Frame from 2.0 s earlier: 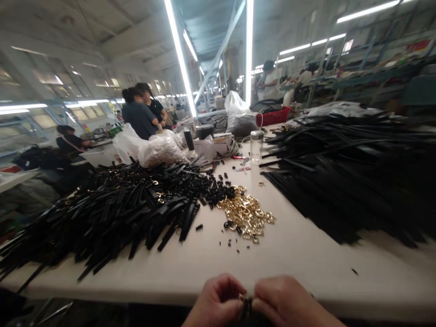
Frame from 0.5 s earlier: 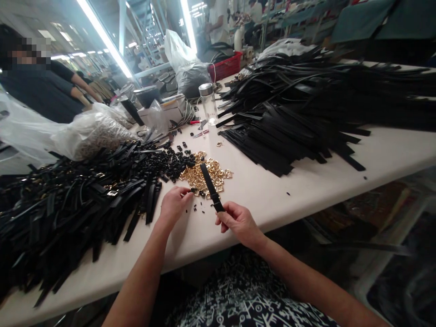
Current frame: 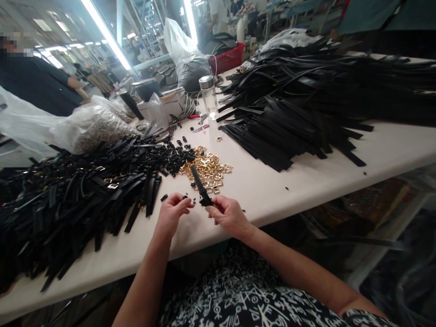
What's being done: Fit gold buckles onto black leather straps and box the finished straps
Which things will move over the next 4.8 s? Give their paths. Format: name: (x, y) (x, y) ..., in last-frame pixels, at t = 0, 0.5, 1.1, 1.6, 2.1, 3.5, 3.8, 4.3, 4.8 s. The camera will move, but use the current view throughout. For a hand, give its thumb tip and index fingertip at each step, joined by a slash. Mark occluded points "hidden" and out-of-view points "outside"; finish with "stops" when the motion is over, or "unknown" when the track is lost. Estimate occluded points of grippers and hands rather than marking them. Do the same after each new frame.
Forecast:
black leather strap with gold buckle: (202, 189) (191, 192) (191, 204) (189, 205) (181, 217) hidden hidden hidden hidden
black leather strap with slot: hidden hidden hidden hidden hidden hidden hidden (273, 156) (207, 223)
small black keeper loop: (186, 197) (190, 207) (193, 218) (196, 222) (187, 222) hidden hidden hidden hidden
left hand: (192, 199)/(184, 203) (189, 207)/(188, 210) (197, 221)/(199, 216) (199, 223)/(200, 220) (184, 216)/(189, 214) (144, 194)/(145, 189) (163, 204)/(161, 198) (185, 212)/(185, 206) (196, 217)/(192, 215)
right hand: (205, 208)/(209, 212) (197, 211)/(202, 216) (203, 222)/(207, 228) (199, 227)/(194, 226) (201, 226)/(202, 233) (247, 179)/(243, 175) (262, 160)/(264, 155) (263, 154)/(262, 160) (219, 226)/(220, 234)

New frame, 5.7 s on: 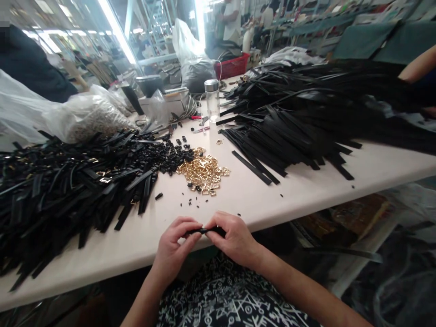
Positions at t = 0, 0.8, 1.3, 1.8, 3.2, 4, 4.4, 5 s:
black leather strap with slot: (207, 231) (215, 223) (227, 215) (234, 207) (216, 221) (214, 224) (217, 217) (221, 212)
small black keeper loop: (159, 196) (159, 196) (159, 196) (157, 193) (197, 234) (201, 225) (204, 221) (205, 221)
left hand: (198, 234)/(201, 228) (201, 218)/(202, 230) (192, 206)/(192, 210) (158, 196)/(160, 197) (197, 235)/(196, 233) (202, 226)/(198, 229) (204, 223)/(200, 230) (205, 226)/(202, 227)
right hand: (210, 232)/(206, 233) (213, 227)/(211, 222) (225, 213)/(224, 218) (222, 208)/(221, 211) (205, 235)/(205, 235) (208, 227)/(209, 228) (206, 230)/(205, 224) (206, 223)/(207, 220)

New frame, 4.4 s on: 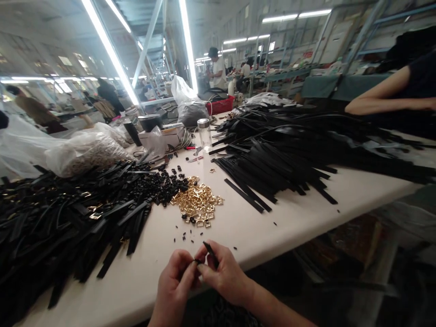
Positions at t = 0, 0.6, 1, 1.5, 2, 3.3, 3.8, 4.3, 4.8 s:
black leather strap with slot: (212, 255) (215, 249) (207, 251) (200, 267) (199, 272) (232, 223) (229, 228) (237, 225) (238, 226)
small black keeper loop: (198, 262) (200, 262) (189, 258) (190, 269) (193, 271) hidden hidden hidden hidden
left hand: (198, 264)/(194, 272) (199, 267)/(196, 268) (186, 256)/(185, 259) (189, 268)/(183, 264) (194, 275)/(190, 268) (167, 216)/(167, 221) (131, 213)/(126, 203) (178, 219)/(177, 220) (198, 226)/(198, 226)
right hand: (201, 272)/(199, 265) (200, 263)/(201, 260) (204, 250)/(205, 266) (199, 267)/(201, 275) (199, 272)/(202, 283) (233, 230)/(239, 240) (232, 233)/(236, 241) (237, 228)/(238, 237) (238, 228)/(238, 235)

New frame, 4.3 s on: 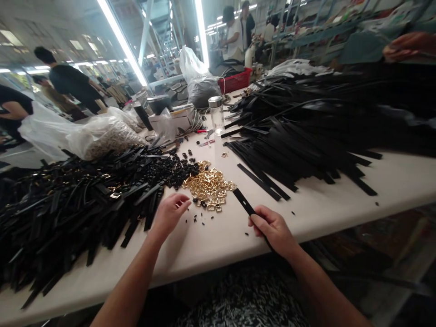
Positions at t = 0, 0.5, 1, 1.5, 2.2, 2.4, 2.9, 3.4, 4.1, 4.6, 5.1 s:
black leather strap with slot: (250, 212) (252, 212) (250, 211) (234, 216) (208, 237) (210, 236) (215, 232) (209, 243) (208, 249) (211, 259) (212, 260)
gold buckle: hidden hidden (209, 205) (201, 224) (197, 240) (200, 246) (204, 242) (194, 241) (197, 246) (199, 254) (205, 256)
left hand: (189, 202)/(188, 203) (209, 209)/(209, 209) (208, 211)/(208, 211) (203, 221)/(201, 216) (199, 243)/(196, 238) (203, 244)/(199, 242) (206, 241)/(204, 234) (192, 239)/(192, 234) (198, 242)/(198, 235) (198, 248)/(200, 237) (207, 255)/(199, 250)
right hand: (251, 214)/(251, 224) (251, 214)/(251, 222) (251, 216)/(251, 222) (235, 223)/(234, 227) (197, 249)/(198, 243) (198, 248)/(203, 248) (205, 242)/(207, 248) (211, 247)/(208, 246) (210, 253)/(210, 256) (210, 264)/(202, 264) (203, 268)/(212, 272)

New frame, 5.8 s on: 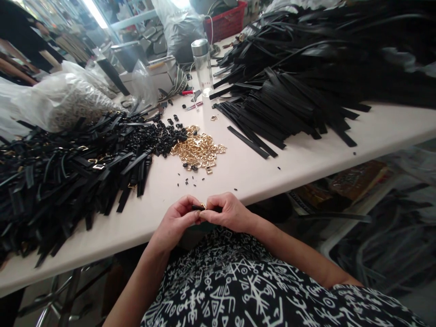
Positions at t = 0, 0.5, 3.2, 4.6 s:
black leather strap with slot: (207, 209) (204, 208) (211, 214) (215, 155)
gold buckle: (202, 208) (193, 205) (206, 216) hidden
left hand: (203, 212)/(200, 209) (194, 206)/(190, 204) (212, 222)/(207, 221) (186, 166)/(189, 164)
right hand: (199, 215)/(212, 220) (206, 212)/(208, 217) (208, 219)/(217, 217) (217, 179)/(218, 183)

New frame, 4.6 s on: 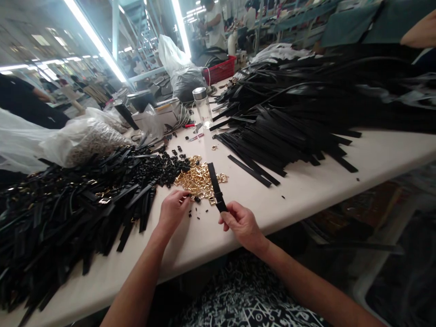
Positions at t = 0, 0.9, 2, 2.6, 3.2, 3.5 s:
black leather strap with slot: (217, 188) (191, 212) (188, 222) (186, 226) (125, 201) hidden
small black keeper loop: (190, 195) (196, 229) (193, 225) (199, 229) hidden hidden
left hand: (189, 198)/(192, 196) (194, 228)/(194, 224) (188, 222)/(192, 220) (200, 231)/(202, 227) (140, 195)/(140, 198) (121, 198)/(122, 197)
right hand: (221, 213)/(222, 217) (206, 233)/(211, 236) (207, 236)/(210, 240) (205, 234)/(211, 243) (228, 209)/(227, 206) (251, 188)/(247, 185)

